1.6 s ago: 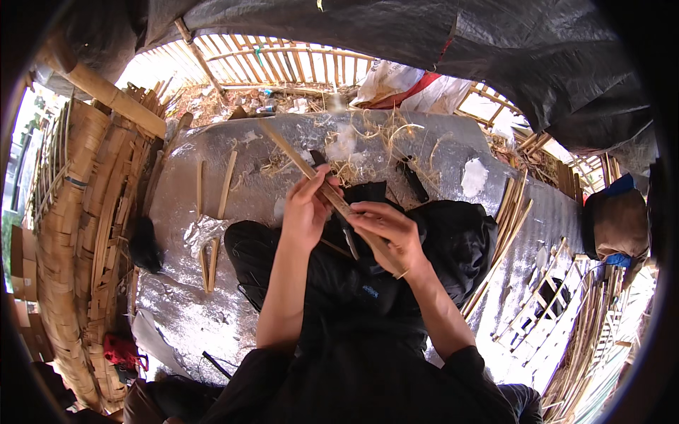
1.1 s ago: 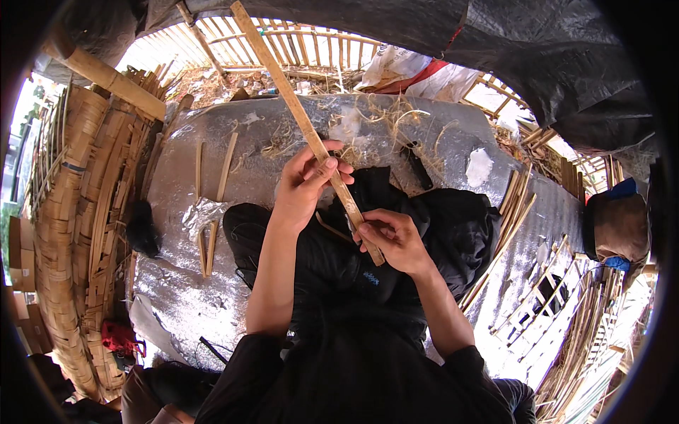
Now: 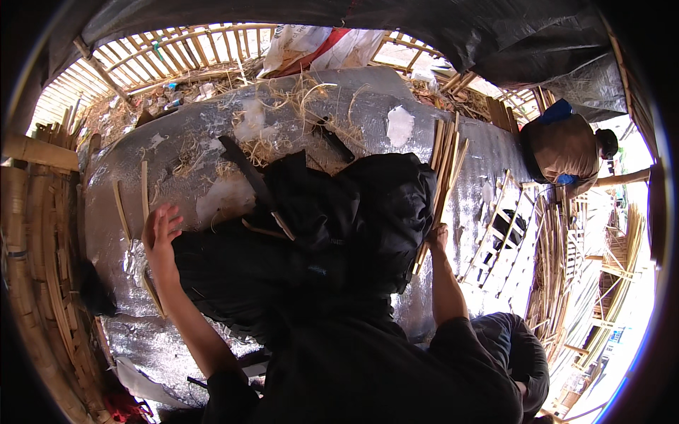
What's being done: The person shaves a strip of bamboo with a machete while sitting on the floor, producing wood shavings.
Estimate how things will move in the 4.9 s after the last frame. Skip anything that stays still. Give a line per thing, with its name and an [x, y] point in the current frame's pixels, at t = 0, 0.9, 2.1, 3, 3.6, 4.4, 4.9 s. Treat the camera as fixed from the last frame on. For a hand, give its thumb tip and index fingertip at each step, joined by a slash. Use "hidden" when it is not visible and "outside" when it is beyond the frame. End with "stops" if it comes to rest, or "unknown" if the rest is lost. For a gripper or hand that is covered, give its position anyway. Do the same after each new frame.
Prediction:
thick bamboo strip: [124, 220] [124, 220] [125, 273] [153, 174] [214, 173] [241, 172] [217, 214]
left hand: [160, 210]/[169, 205] [131, 240]/[132, 236] [149, 282]/[156, 273] [169, 261]/[159, 253] [200, 274]/[221, 277] [190, 225]/[145, 179] [230, 221]/[198, 199]
right hand: [423, 227]/[435, 228] [443, 203]/[463, 197] [304, 222]/[305, 203] [211, 184]/[213, 152] [218, 159]/[227, 165] [234, 168]/[232, 152] [227, 192]/[227, 173]

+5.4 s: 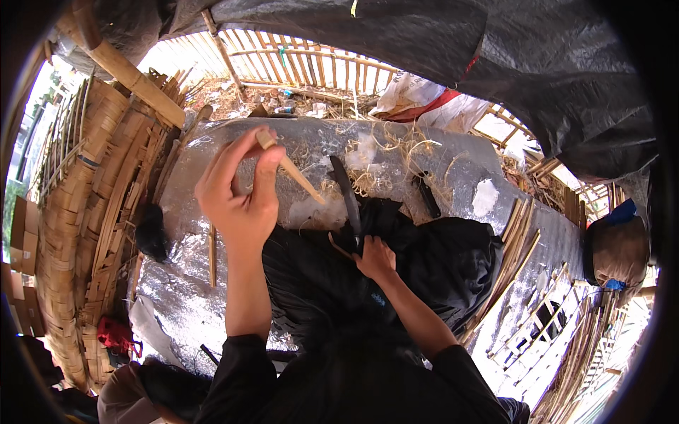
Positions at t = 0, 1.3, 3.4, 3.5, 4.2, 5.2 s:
thick bamboo strip: [294, 172] [308, 135] [329, 167] [330, 168] [376, 146] [399, 129]
machete: [351, 207] [416, 177] [295, 112] [296, 112] [397, 58] [421, 38]
left hand: [277, 148]/[260, 127] [274, 107]/[314, 125] [333, 190]/[351, 196] [333, 190]/[351, 196] [359, 141]/[374, 159] [377, 141]/[383, 147]
right hand: [357, 255]/[369, 242] [401, 234]/[402, 228] [346, 237]/[370, 216] [347, 238]/[371, 217] [406, 131]/[413, 149] [436, 115]/[433, 149]

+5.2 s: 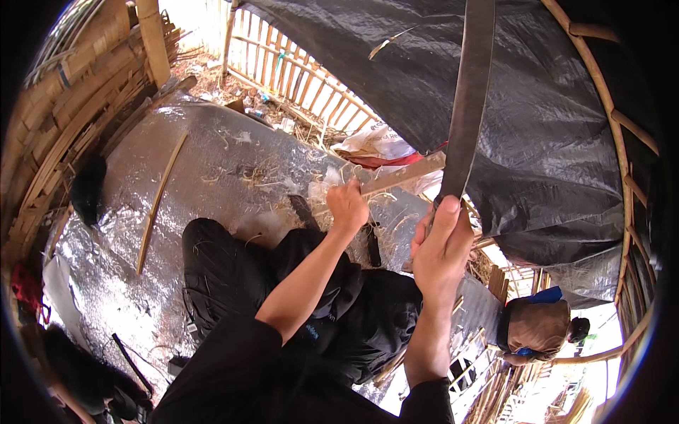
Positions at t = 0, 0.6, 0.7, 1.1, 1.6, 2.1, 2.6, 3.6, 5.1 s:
thick bamboo strip: [382, 183] [370, 186] [370, 185] [349, 210] [369, 211] [386, 209] [402, 210] [398, 190] [372, 189]
machete: [465, 132] [426, 137] [407, 132] [351, 132] [389, 148] [402, 144] [421, 144] [424, 109] [458, 142]
left hand: [359, 187]/[360, 194] [343, 165]/[361, 174] [350, 161]/[374, 176] [345, 205]/[350, 211] [379, 226]/[375, 217] [410, 232]/[395, 221] [426, 226]/[416, 213] [561, 185]/[562, 131] [349, 216]/[337, 191]
right hand: [449, 198]/[430, 220] [402, 203]/[412, 204] [386, 209]/[401, 207] [348, 244]/[364, 234] [371, 256]/[382, 243] [407, 245]/[416, 242] [429, 243]/[434, 242] [430, 166]/[420, 201] [447, 205]/[457, 189]

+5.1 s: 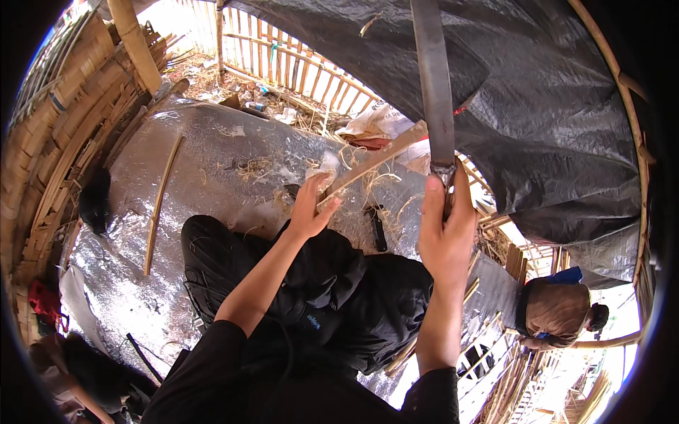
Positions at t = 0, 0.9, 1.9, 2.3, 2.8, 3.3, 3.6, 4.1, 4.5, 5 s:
thick bamboo strip: [363, 170] [381, 149] [372, 156] [357, 168] [362, 146] [361, 152] [349, 160] [351, 138] [344, 152] [349, 151]
machete: [438, 106] [426, 144] [453, 159] [436, 165] [449, 152] [451, 146] [425, 138] [438, 132] [411, 136] [398, 155]
left hand: [340, 199]/[327, 174] [386, 152]/[378, 148] [355, 176]/[349, 177] [350, 178]/[340, 183] [350, 167]/[338, 169] [346, 175]/[339, 164] [331, 183]/[325, 171] [329, 177]/[323, 159] [319, 189]/[315, 175] [348, 151]/[338, 131]
right hand: [432, 179]/[444, 161] [410, 246]/[440, 215] [407, 248]/[436, 228] [415, 255]/[443, 234] [405, 250]/[437, 229] [411, 242]/[438, 218] [396, 244]/[427, 222] [387, 246]/[421, 221] [390, 244]/[418, 219] [373, 256]/[393, 235]

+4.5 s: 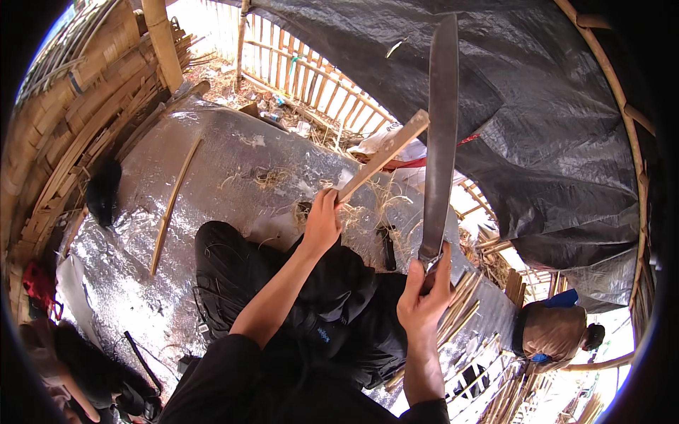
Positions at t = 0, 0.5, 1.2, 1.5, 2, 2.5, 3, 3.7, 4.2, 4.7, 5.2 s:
thick bamboo strip: [367, 172] [383, 173] [378, 197] [385, 167] [399, 152] [380, 160] [361, 179] [356, 206] [368, 230] [357, 206] [371, 205]
machete: [439, 164] [425, 180] [394, 189] [403, 167] [431, 160] [408, 170] [392, 151] [437, 190] [403, 156] [430, 185] [419, 161]
left hand: [339, 206]/[338, 192] [383, 174]/[373, 153] [425, 234]/[405, 202] [434, 187]/[390, 181] [450, 152]/[416, 161] [423, 148]/[403, 157] [403, 141]/[378, 153] [347, 178]/[360, 196] [372, 226]/[384, 231] [362, 189]/[364, 181] [377, 174]/[385, 185]
right hand: [414, 263]/[440, 241] [395, 273]/[413, 255] [387, 282]/[394, 281] [409, 254]/[418, 254] [430, 235]/[438, 224] [402, 237]/[411, 229] [386, 234]/[398, 231] [413, 267]/[408, 269] [399, 252]/[402, 247] [420, 243]/[413, 247] [415, 229]/[413, 231]

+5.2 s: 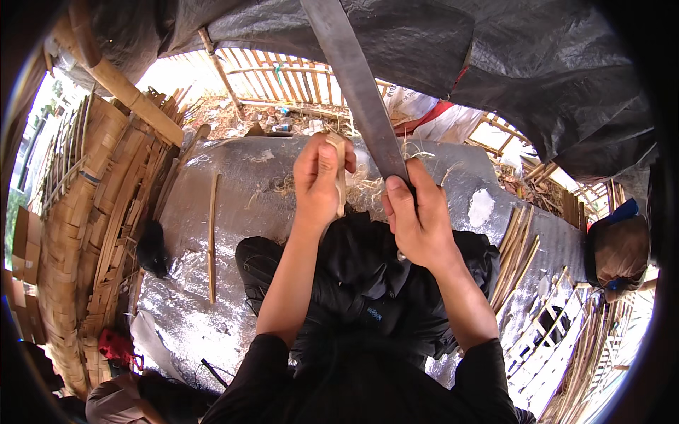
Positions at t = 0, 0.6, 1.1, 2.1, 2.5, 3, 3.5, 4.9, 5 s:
thick bamboo strip: [338, 175] [367, 156] [364, 154] [365, 163] [369, 162] [376, 156] [366, 157] [380, 161] [374, 158]
machete: [368, 114] [370, 97] [371, 93] [359, 87] [358, 70] [378, 40] [429, 74] [497, 74] [364, 69]
left hand: [326, 145]/[350, 151] [363, 149]/[377, 152] [361, 150]/[375, 152] [366, 193]/[355, 183] [375, 171]/[364, 176] [373, 150]/[372, 165] [365, 159]/[365, 168] [368, 165]/[368, 177] [364, 165]/[365, 177]
right hand: [392, 181]/[396, 184] [387, 161]/[389, 159] [383, 159]/[388, 157] [372, 153]/[391, 125] [370, 136]/[386, 80] [394, 125]/[420, 57] [413, 152]/[449, 108] [425, 131]/[477, 64] [385, 143]/[397, 88]

